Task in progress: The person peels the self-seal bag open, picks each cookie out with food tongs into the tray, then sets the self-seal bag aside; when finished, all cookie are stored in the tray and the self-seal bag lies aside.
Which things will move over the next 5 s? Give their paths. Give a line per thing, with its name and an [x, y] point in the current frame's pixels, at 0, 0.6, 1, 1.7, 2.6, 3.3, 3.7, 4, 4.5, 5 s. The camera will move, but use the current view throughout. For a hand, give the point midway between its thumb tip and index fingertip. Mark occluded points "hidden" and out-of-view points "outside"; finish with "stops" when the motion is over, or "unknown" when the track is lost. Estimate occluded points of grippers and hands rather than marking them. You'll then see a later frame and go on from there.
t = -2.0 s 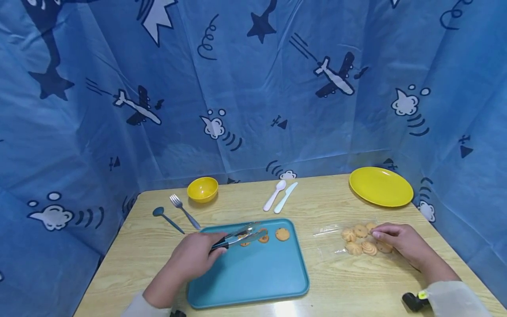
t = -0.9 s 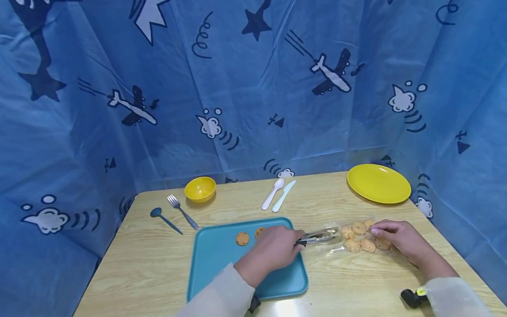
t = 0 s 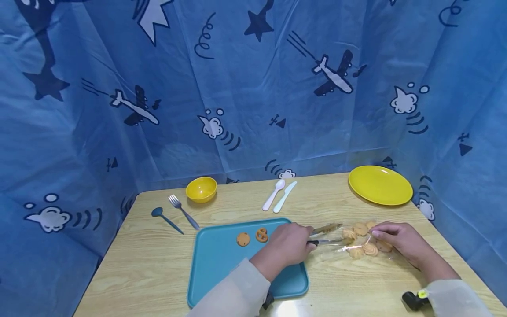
metal food tongs with black grips: [320, 236] [316, 237] [314, 238] [315, 238] [314, 237] [304, 238] [261, 238] [221, 242] [201, 247] [202, 246]
star-shaped piped cookie: [349, 234] [341, 235] [340, 236] [338, 235] [337, 236] [328, 236] [285, 232] [247, 233] [225, 237] [226, 241]
left hand: [313, 234] [307, 235] [307, 235] [309, 235] [307, 236] [296, 236] [254, 236] [216, 242] [195, 248] [197, 246]

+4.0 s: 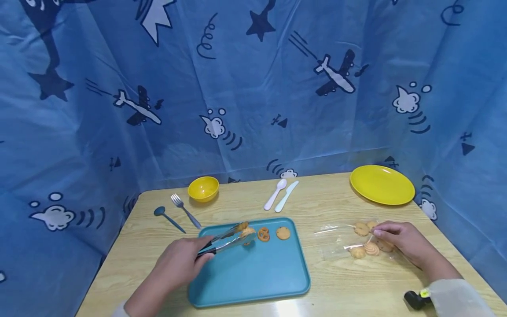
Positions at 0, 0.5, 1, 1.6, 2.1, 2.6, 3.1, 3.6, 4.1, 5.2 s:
metal food tongs with black grips: [223, 241] [203, 246] [204, 245] [277, 240] [311, 238] [318, 243] [321, 244] stops
star-shaped piped cookie: [249, 232] [227, 237] stops
star-shaped piped cookie: [358, 252] [358, 252] [358, 252] [358, 252] [358, 252] [358, 252] [358, 252] [358, 252] [358, 252] [350, 245]
left hand: [218, 241] [197, 247] [199, 245] [270, 238] [302, 236] [308, 239] [312, 240] stops

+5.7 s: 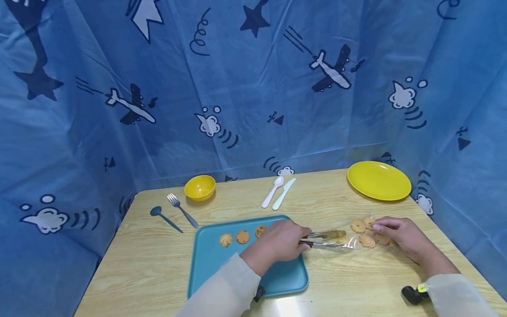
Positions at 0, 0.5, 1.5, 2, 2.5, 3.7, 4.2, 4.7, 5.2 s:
metal food tongs with black grips: [319, 240] [311, 237] [201, 244] [183, 253] [207, 245] [329, 231] [333, 229] [336, 229] [337, 228]
star-shaped piped cookie: [342, 240] [338, 237] [228, 234] [209, 240] hidden [210, 243] stops
left hand: [310, 236] [302, 233] [196, 245] [177, 253] [204, 244] [319, 229] [321, 228] stops

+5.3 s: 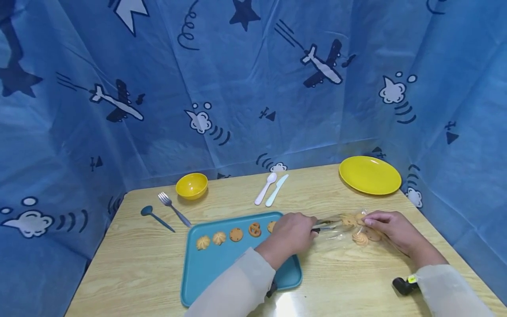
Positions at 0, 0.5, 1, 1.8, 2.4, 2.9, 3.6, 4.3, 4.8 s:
metal food tongs with black grips: [326, 225] [321, 226] [322, 226] [321, 228] [319, 228] [319, 228] [291, 231] [242, 247] [277, 232]
round scalloped cookie with dark dot: [349, 220] [345, 224] [344, 223] [341, 225] [340, 225] [340, 226] [315, 228] [265, 241] [266, 245]
left hand: [314, 225] [312, 226] [312, 226] [311, 227] [310, 228] [309, 229] [281, 230] [235, 245] [268, 231]

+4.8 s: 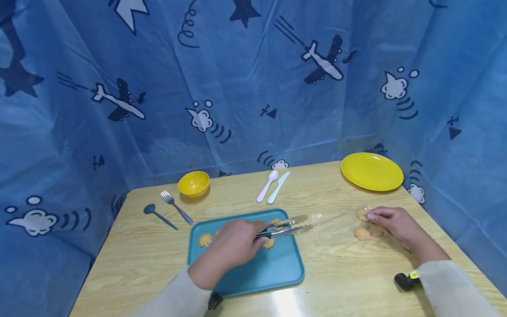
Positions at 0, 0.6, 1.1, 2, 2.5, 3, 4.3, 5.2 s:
metal food tongs with black grips: [279, 229] [322, 232] [329, 231] [324, 229] [324, 229] [318, 228] [224, 249] [266, 239]
round swirl cookie: [361, 233] [361, 233] [361, 233] [351, 229] [350, 229] [344, 226] [252, 241] hidden
left hand: [270, 228] [312, 229] [320, 228] [313, 228] [314, 228] [308, 225] [217, 248] [259, 237]

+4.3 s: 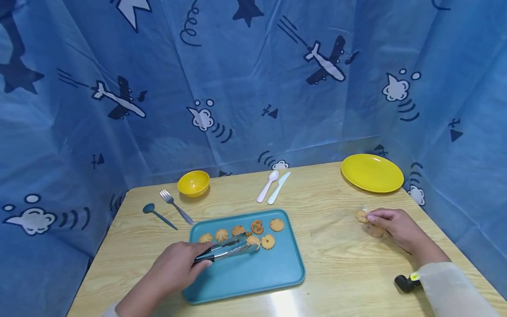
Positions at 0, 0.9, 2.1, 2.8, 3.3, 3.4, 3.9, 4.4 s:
metal food tongs with black grips: [225, 249] [267, 240] [338, 231] [322, 227] [345, 230] [348, 229] [351, 231] [334, 231]
round golden cookie: [375, 231] [375, 231] [375, 231] [375, 231] [375, 231] [375, 231] [375, 231] [361, 231]
left hand: [217, 248] [260, 238] [325, 229] [312, 226] [332, 227] [334, 228] [336, 231] [325, 230]

